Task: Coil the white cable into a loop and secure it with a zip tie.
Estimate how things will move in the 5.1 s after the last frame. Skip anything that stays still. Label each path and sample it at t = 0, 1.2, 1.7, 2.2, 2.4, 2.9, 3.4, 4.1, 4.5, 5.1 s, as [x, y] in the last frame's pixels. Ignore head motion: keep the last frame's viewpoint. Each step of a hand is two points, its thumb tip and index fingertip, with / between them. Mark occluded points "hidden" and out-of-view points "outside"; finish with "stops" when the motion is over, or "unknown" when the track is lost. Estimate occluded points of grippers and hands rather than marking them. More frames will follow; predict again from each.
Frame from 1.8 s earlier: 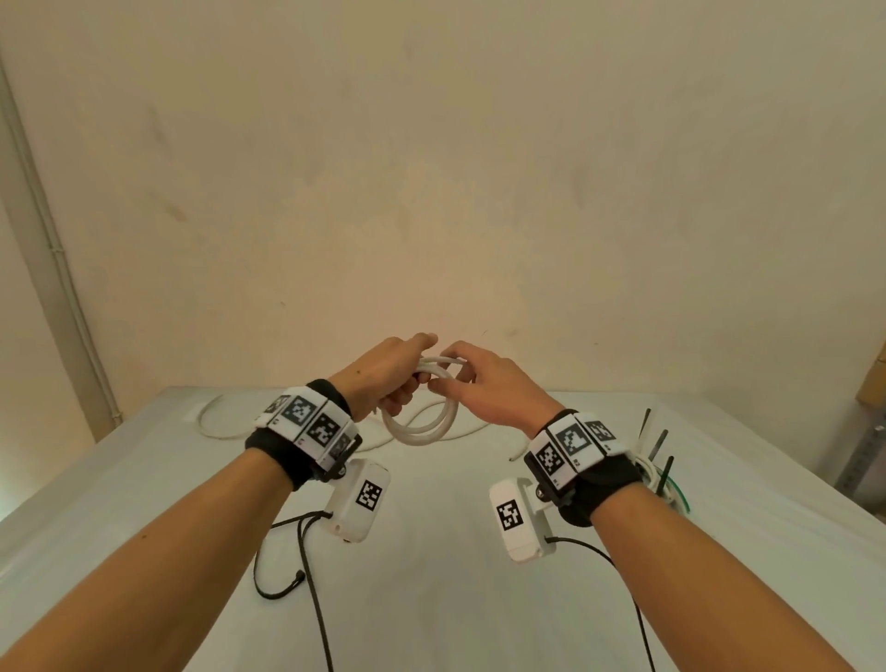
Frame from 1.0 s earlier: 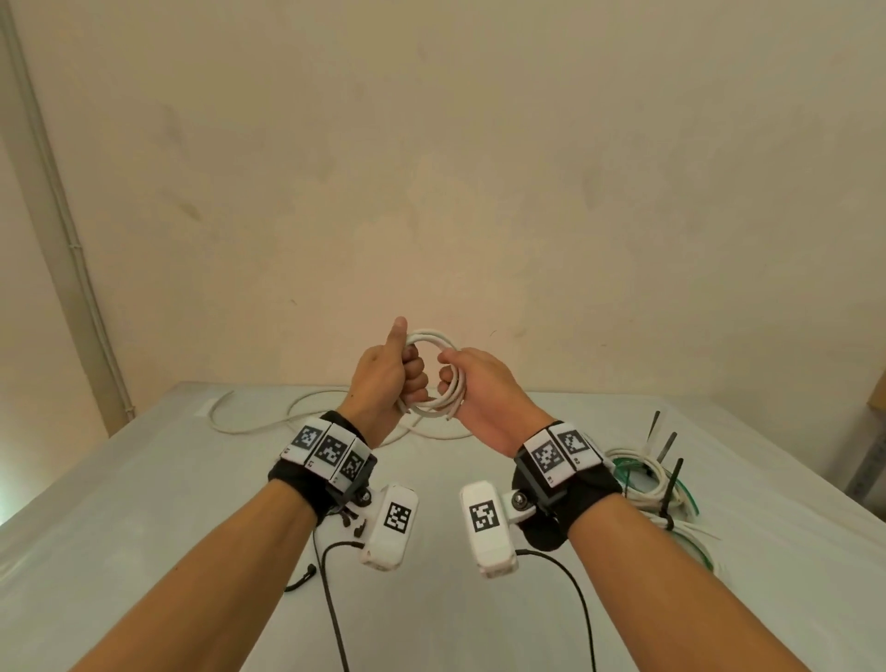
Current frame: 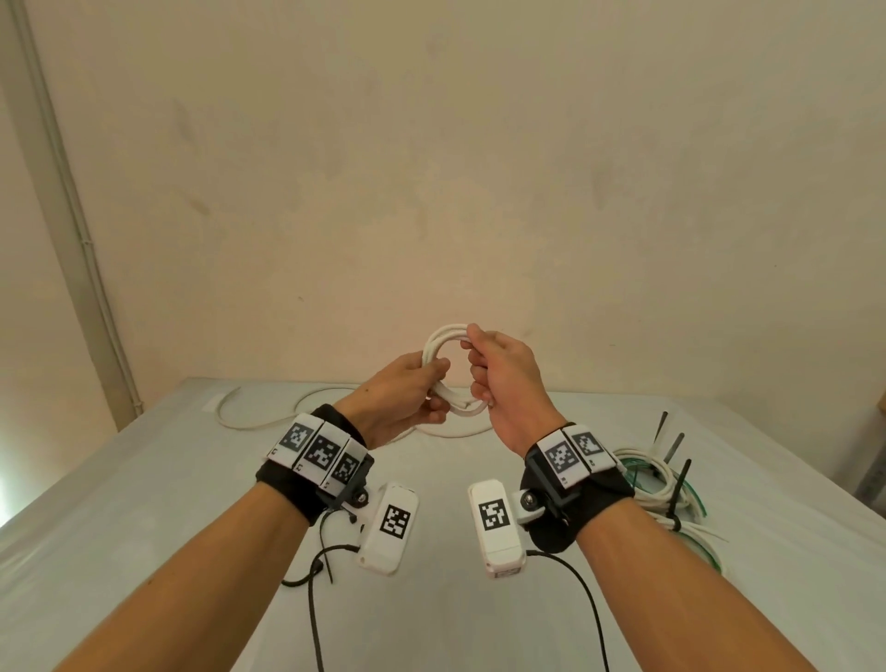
white cable: [455, 369] [473, 363] [461, 402] [447, 412] [445, 415] [435, 434] [435, 443] [457, 443] [456, 445] [448, 434]
black zip tie: [339, 509] [339, 509] [339, 509] [339, 509] [339, 509] [339, 509] [358, 473] [428, 434] [438, 406] [444, 370]
left hand: [447, 362]/[446, 377] [467, 380]/[472, 390] [457, 339]/[466, 381] [445, 363]/[449, 388] [440, 370]/[445, 394] [334, 492]/[342, 491] [352, 467]/[353, 478] [412, 419]/[417, 426] [431, 394]/[432, 388] [457, 374]/[449, 365]
right hand: [474, 327]/[464, 346] [504, 317]/[495, 356] [467, 339]/[476, 378] [449, 347]/[457, 387] [447, 348]/[455, 391] [437, 375]/[439, 411] [435, 386]/[439, 420] [453, 384]/[457, 424] [452, 387]/[452, 426] [461, 369]/[444, 404]

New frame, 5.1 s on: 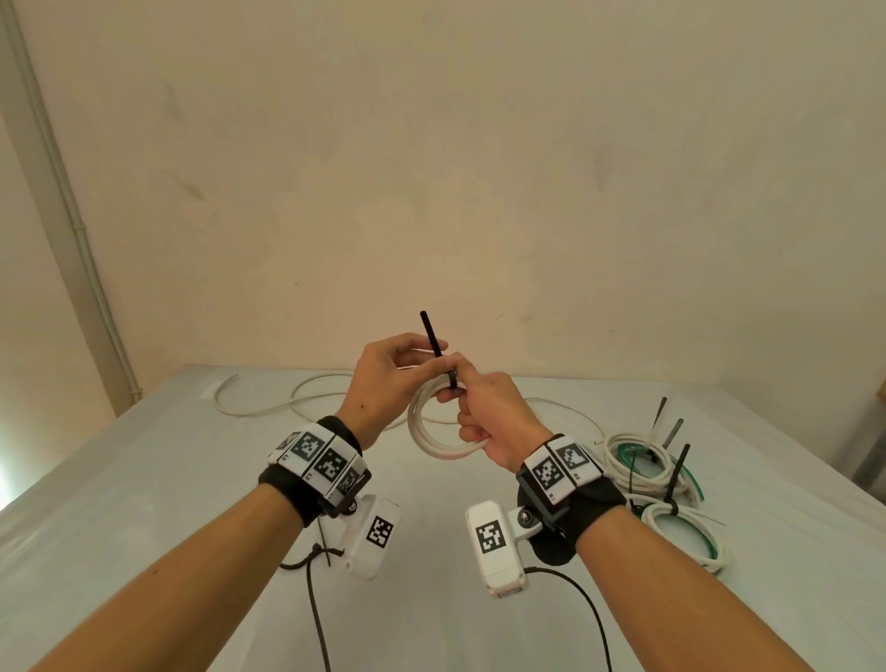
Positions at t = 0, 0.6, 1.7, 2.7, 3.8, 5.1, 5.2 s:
white cable: [444, 418] [453, 422] [460, 398] [463, 415] [468, 408] [449, 397] [445, 400]
black zip tie: [436, 349] [430, 362] [456, 361] [455, 376] [446, 348] [450, 330] [452, 333]
left hand: [453, 358]/[445, 350] [432, 358]/[437, 359] [439, 355]/[455, 344] [446, 364]/[458, 350] [439, 317]/[439, 326] [456, 346]/[453, 355] [455, 349]/[456, 357]
right hand: [458, 354]/[441, 389] [442, 370]/[448, 379] [453, 350]/[453, 355] [449, 365]/[451, 375] [445, 366]/[460, 372] [471, 328]/[451, 353] [458, 324]/[447, 328]

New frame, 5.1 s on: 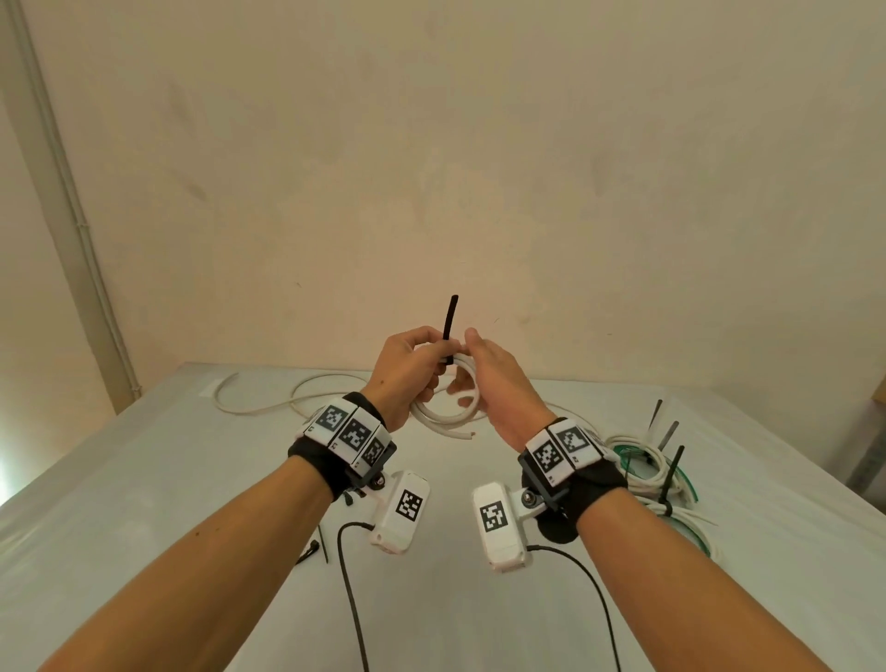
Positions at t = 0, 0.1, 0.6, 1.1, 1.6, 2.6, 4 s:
white cable: [447, 396] [443, 399] [460, 423] [456, 405] [464, 410] [490, 409] hidden
black zip tie: [448, 330] [450, 333] [467, 348] [470, 328] [461, 334] [498, 337] hidden
left hand: [455, 346]/[452, 354] [454, 349]/[455, 357] [470, 367]/[463, 374] [465, 346]/[469, 356] [463, 357]/[464, 366] [488, 356]/[492, 369] [487, 403]/[494, 411]
right hand: [470, 328]/[450, 353] [457, 324]/[446, 328] [463, 331]/[458, 337] [460, 337]/[462, 372] [476, 368]/[472, 392] [504, 385]/[495, 382] [587, 424]/[594, 438]

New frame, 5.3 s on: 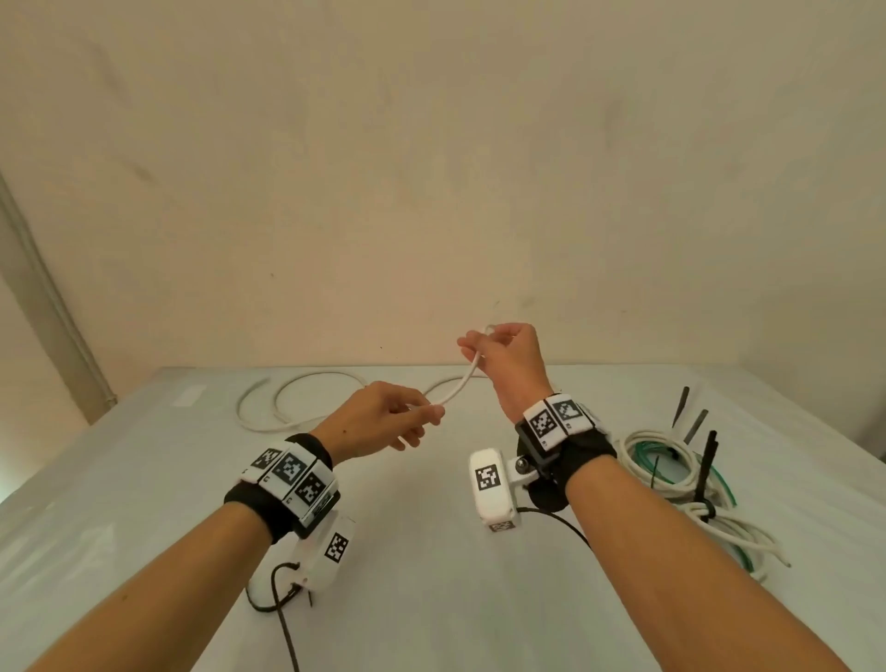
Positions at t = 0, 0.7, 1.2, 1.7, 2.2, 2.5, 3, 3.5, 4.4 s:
white cable: [440, 402] [417, 442] [425, 424] [426, 434] [420, 423] [416, 412] [413, 407] [414, 398] [442, 365]
left hand: [442, 407]/[437, 423] [388, 365]/[404, 328] [410, 350]/[430, 358] [422, 366]/[439, 382] [390, 362]/[419, 375] [386, 358]/[421, 351] [384, 332]/[412, 322] [414, 324]/[419, 344] [433, 369]/[435, 456]
right hand: [465, 335]/[486, 331] [472, 379]/[448, 400] [445, 366]/[439, 366] [454, 329]/[453, 341] [458, 356]/[473, 367] [430, 343]/[443, 354] [442, 347]/[421, 368] [444, 329]/[439, 342] [490, 306]/[481, 330]

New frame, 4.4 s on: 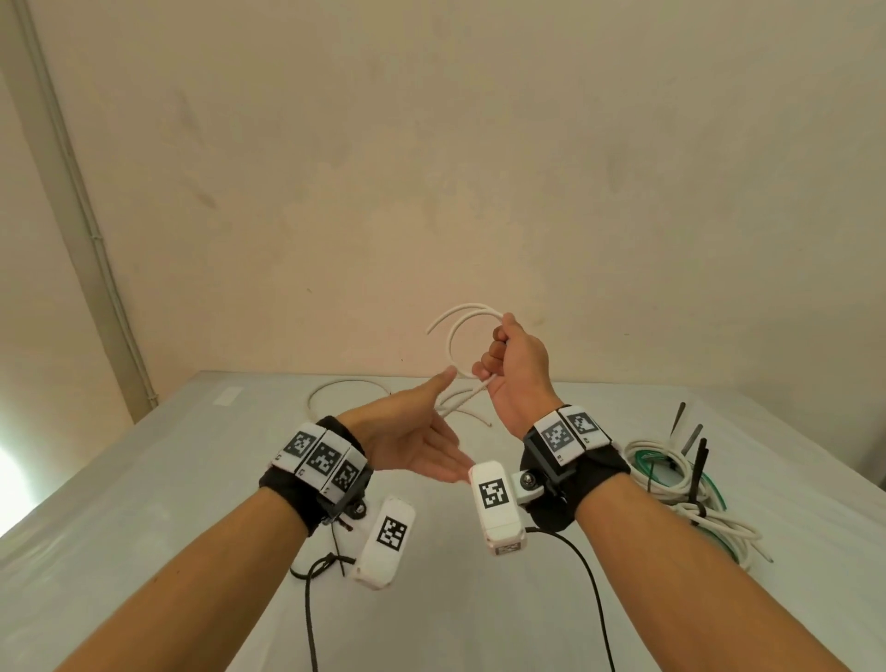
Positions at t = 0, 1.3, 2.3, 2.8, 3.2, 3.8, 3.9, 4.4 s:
white cable: [471, 360] [456, 391] [436, 390] [444, 380] [442, 377] [468, 360] [477, 355] [481, 353]
left hand: [457, 371]/[455, 449] [451, 337]/[468, 364] [438, 337]/[444, 366] [427, 334]/[432, 355] [432, 327]/[416, 349] [443, 322]/[456, 364] [454, 338]/[451, 391] [421, 348]/[450, 367]
right hand: [506, 320]/[499, 340] [465, 333]/[469, 359] [438, 353]/[463, 362] [443, 350]/[452, 352] [456, 314]/[457, 358] [475, 301]/[496, 337] [493, 297]/[511, 337] [526, 303]/[530, 345]

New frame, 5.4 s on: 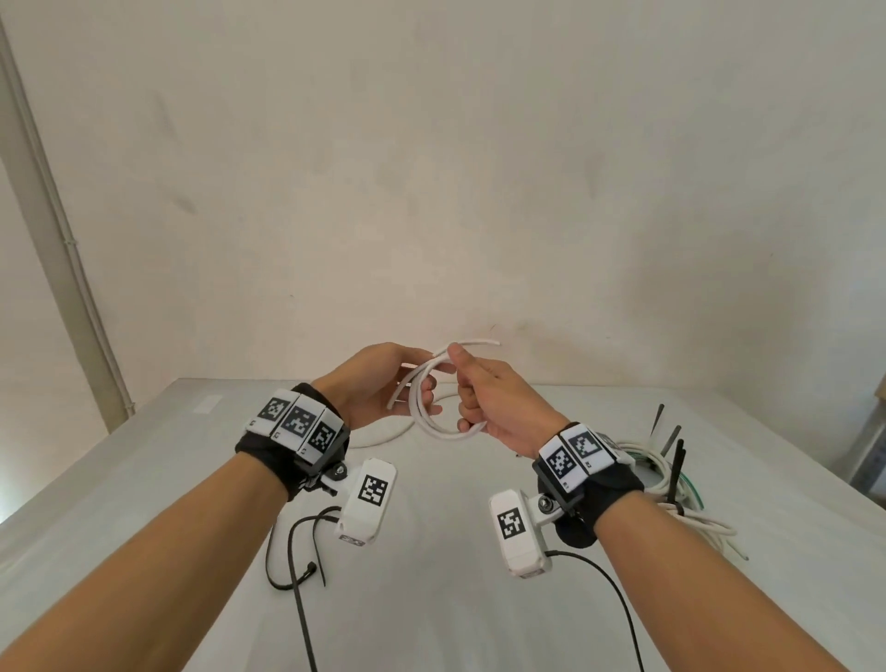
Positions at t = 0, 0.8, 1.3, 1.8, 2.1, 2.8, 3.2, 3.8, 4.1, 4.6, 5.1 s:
white cable: [444, 392] [439, 402] [431, 406] [427, 398] [413, 409] [418, 446] [422, 451] [439, 448] [444, 438] stops
black zip tie: [313, 535] [313, 535] [313, 535] [313, 535] [313, 535] [332, 510] [369, 436] [407, 407] [426, 382] [420, 368] [421, 371]
left hand: [425, 364]/[449, 378] [432, 354]/[431, 381] [428, 356]/[425, 377] [414, 345]/[422, 379] [392, 368]/[408, 406] [335, 491]/[330, 498] [391, 419]/[388, 423] [410, 387]/[420, 416] [427, 393]/[441, 376] [438, 385]/[441, 377] [424, 364]/[434, 363]
right hand: [452, 345]/[440, 376] [440, 380]/[464, 371] [441, 381]/[427, 392] [432, 339]/[442, 371] [412, 349]/[427, 380] [402, 394]/[427, 417] [391, 405]/[420, 432] [421, 392]/[433, 430] [440, 377]/[445, 411] [444, 378]/[441, 392] [435, 377]/[436, 388]

